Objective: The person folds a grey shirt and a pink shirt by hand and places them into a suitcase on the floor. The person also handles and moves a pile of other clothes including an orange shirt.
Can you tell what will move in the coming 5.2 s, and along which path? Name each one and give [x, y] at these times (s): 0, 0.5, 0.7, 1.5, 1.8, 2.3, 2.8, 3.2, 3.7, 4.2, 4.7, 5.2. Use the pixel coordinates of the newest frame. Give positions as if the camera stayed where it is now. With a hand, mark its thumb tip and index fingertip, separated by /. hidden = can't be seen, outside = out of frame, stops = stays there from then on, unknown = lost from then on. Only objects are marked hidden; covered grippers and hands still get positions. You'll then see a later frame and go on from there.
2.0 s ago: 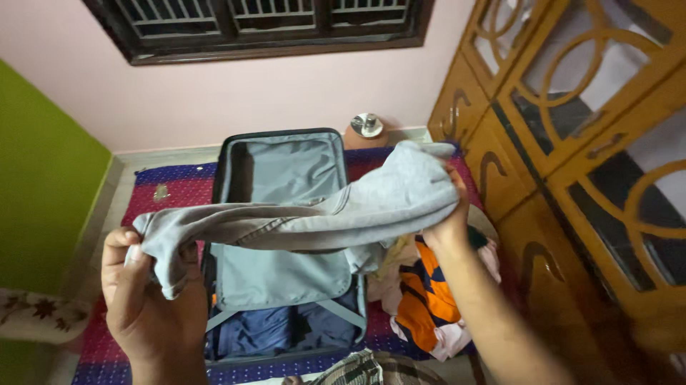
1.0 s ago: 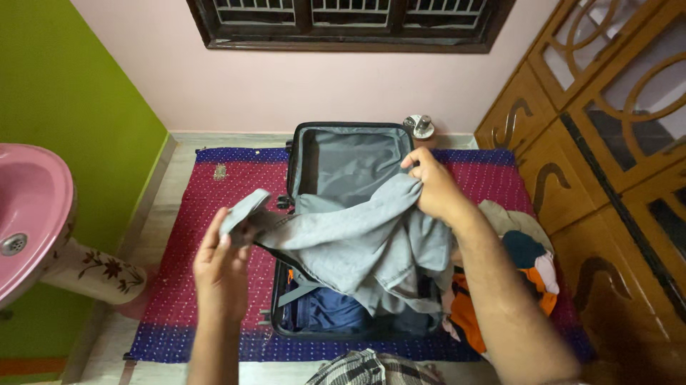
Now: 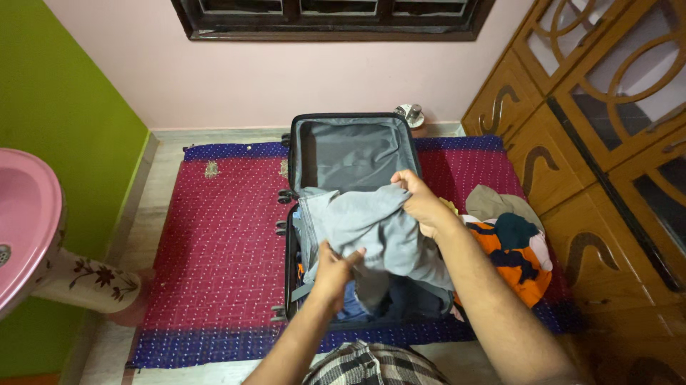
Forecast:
grey button-up shirt: [370, 235] [387, 225] [415, 216] [440, 205] [456, 199] [453, 214] [451, 245] [464, 241] [474, 217] [471, 224] [414, 231] [438, 254]
left hand: [362, 250]/[338, 238] [382, 179]/[378, 146] [415, 181]/[407, 142] [465, 245]/[428, 195] [410, 231]/[415, 215] [428, 220]/[444, 183] [441, 231]/[448, 203] [435, 240]/[435, 227] [385, 218]/[383, 220] [401, 193]/[396, 192] [348, 188]/[357, 198] [408, 223]/[407, 201]
right hand: [391, 198]/[389, 183] [418, 222]/[423, 202] [395, 263]/[437, 221] [523, 145]/[499, 143] [555, 126]/[531, 121] [542, 141]/[521, 134] [481, 198]/[472, 191] [504, 179]/[494, 177] [589, 129]/[580, 125] [542, 173]/[529, 170] [470, 267]/[468, 268] [455, 239]/[447, 230]

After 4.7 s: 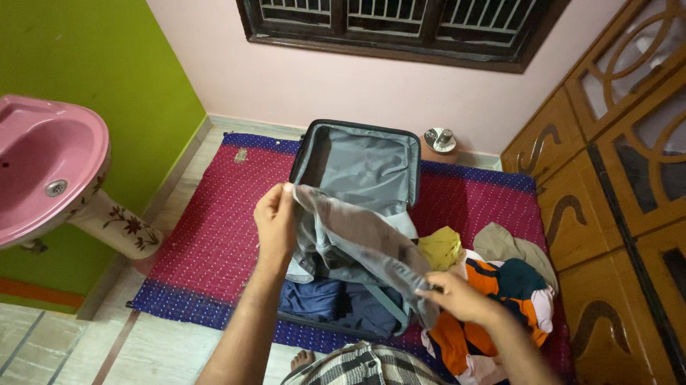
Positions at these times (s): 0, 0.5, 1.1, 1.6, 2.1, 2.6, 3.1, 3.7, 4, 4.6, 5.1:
grey button-up shirt: [359, 244] [368, 269] [374, 275] [359, 266] [345, 234] [339, 214] [349, 196] [360, 237] [356, 250] [358, 263] [358, 266]
left hand: [292, 186]/[301, 198] [342, 231]/[341, 209] [348, 251]/[360, 223] [296, 209]/[314, 185] [257, 166]/[272, 137] [247, 114]/[245, 108] [243, 102]/[235, 86] [301, 200]/[296, 195] [345, 217]/[335, 199] [363, 236]/[356, 201] [362, 227]/[353, 231]
right hand: [419, 295]/[418, 297] [396, 260]/[392, 251] [379, 230]/[364, 214] [391, 192]/[373, 190] [428, 133]/[431, 134] [433, 140]/[449, 125] [487, 111]/[481, 103] [427, 201]/[429, 213] [382, 231]/[383, 222] [384, 238]/[376, 226] [388, 231]/[383, 230]

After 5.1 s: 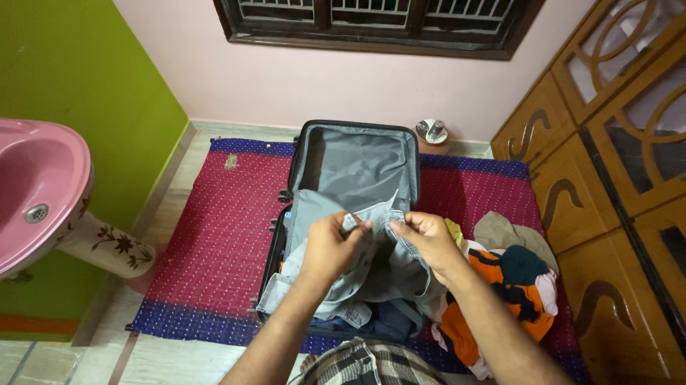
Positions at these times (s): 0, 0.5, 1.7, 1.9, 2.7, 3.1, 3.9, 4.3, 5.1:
grey button-up shirt: [367, 265] [367, 266] [362, 270] [363, 271] [339, 269] [330, 266] [333, 266] [330, 269] [361, 268]
left hand: [368, 226]/[359, 231] [375, 233]/[375, 236] [378, 252]/[384, 250] [375, 249]/[380, 249] [353, 238]/[361, 241] [346, 238]/[352, 239] [351, 240]/[354, 245] [358, 241]/[360, 247] [381, 235]/[373, 222]
right hand: [393, 227]/[387, 227] [394, 228]/[392, 221] [389, 250]/[386, 234] [387, 247]/[386, 234] [361, 248]/[366, 235] [352, 247]/[358, 236] [358, 245]/[359, 231] [364, 253]/[366, 240] [396, 226]/[390, 214]

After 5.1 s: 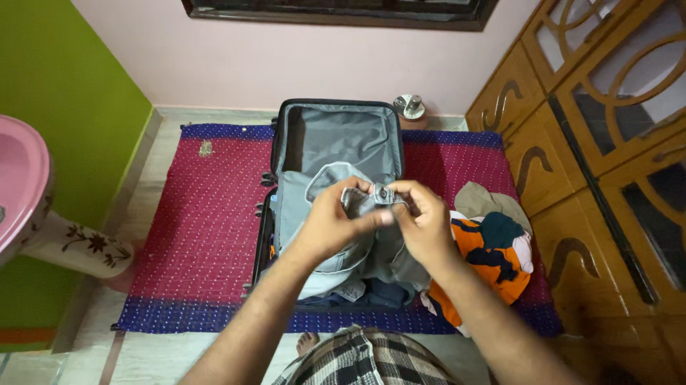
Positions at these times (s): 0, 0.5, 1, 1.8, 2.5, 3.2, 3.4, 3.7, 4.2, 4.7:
grey button-up shirt: [362, 246] [368, 225] [373, 228] [379, 242] [384, 252] stops
left hand: [381, 211]/[371, 199] [383, 148]/[374, 141] [385, 155]/[367, 145] [390, 201]/[383, 189] [395, 207]/[381, 193] [396, 213]/[387, 196] [398, 215]/[387, 197] [396, 213]/[388, 201] [401, 207]/[389, 204] [397, 207]/[387, 200]
right hand: [393, 201]/[388, 189] [404, 169]/[405, 157] [400, 185]/[407, 177] [417, 188]/[410, 168] [408, 203]/[415, 179] [406, 207]/[415, 185] [406, 210]/[416, 186] [405, 213]/[414, 205] [409, 222]/[413, 219] [417, 224]/[417, 221]

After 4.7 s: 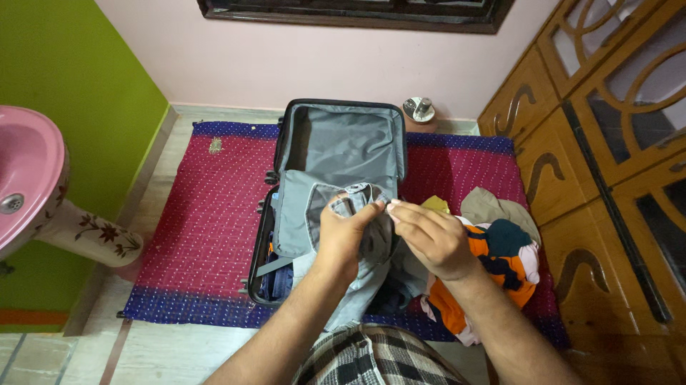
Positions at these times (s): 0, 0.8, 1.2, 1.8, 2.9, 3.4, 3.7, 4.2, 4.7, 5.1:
grey button-up shirt: [367, 251] [372, 255] [375, 256] [366, 253] [348, 242] [337, 256] [347, 256] [338, 253] [323, 255] [320, 254]
left hand: [381, 205]/[371, 197] [386, 205]/[370, 198] [391, 208]/[371, 201] [378, 199]/[359, 188] [359, 222]/[350, 225] [360, 238]/[362, 239] [354, 236]/[356, 233] [345, 234]/[346, 236] [334, 236]/[336, 234] [336, 237]/[336, 234]
right hand: [398, 222]/[397, 219] [393, 211]/[409, 220] [395, 220]/[405, 229] [389, 212]/[392, 198] [364, 224]/[356, 197] [374, 228]/[373, 222] [376, 225]/[374, 219] [363, 231]/[365, 223] [349, 242]/[350, 234] [347, 241]/[347, 234]

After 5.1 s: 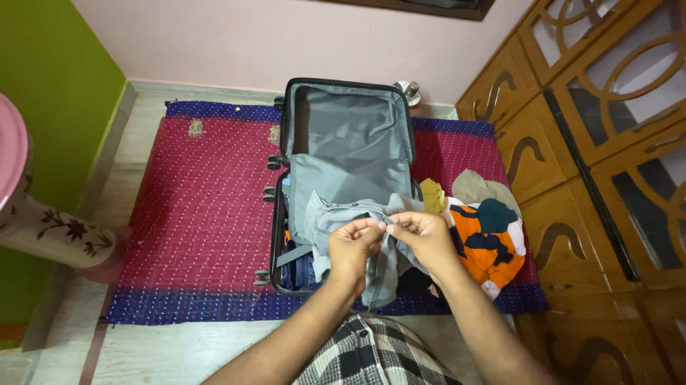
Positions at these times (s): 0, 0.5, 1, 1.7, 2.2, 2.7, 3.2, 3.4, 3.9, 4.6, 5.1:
grey button-up shirt: [362, 244] [361, 241] [365, 237] [381, 244] [392, 249] [397, 250] [398, 250] [398, 249] [390, 249] stops
left hand: [381, 226]/[378, 223] [378, 227]/[376, 222] [384, 224]/[383, 219] [409, 228]/[411, 234] [422, 231]/[421, 237] [429, 235]/[424, 233] [434, 240]/[426, 229] [430, 239]/[420, 229] [434, 240]/[424, 230] [423, 231]/[413, 218] [433, 242]/[410, 211]
right hand: [390, 229]/[387, 222] [391, 228]/[389, 221] [395, 226]/[394, 219] [424, 244]/[424, 235] [442, 241]/[446, 238] [446, 230]/[445, 228] [453, 237]/[456, 231] [458, 243]/[460, 237] [443, 238]/[442, 236] [436, 238]/[433, 230] [430, 238]/[424, 224]

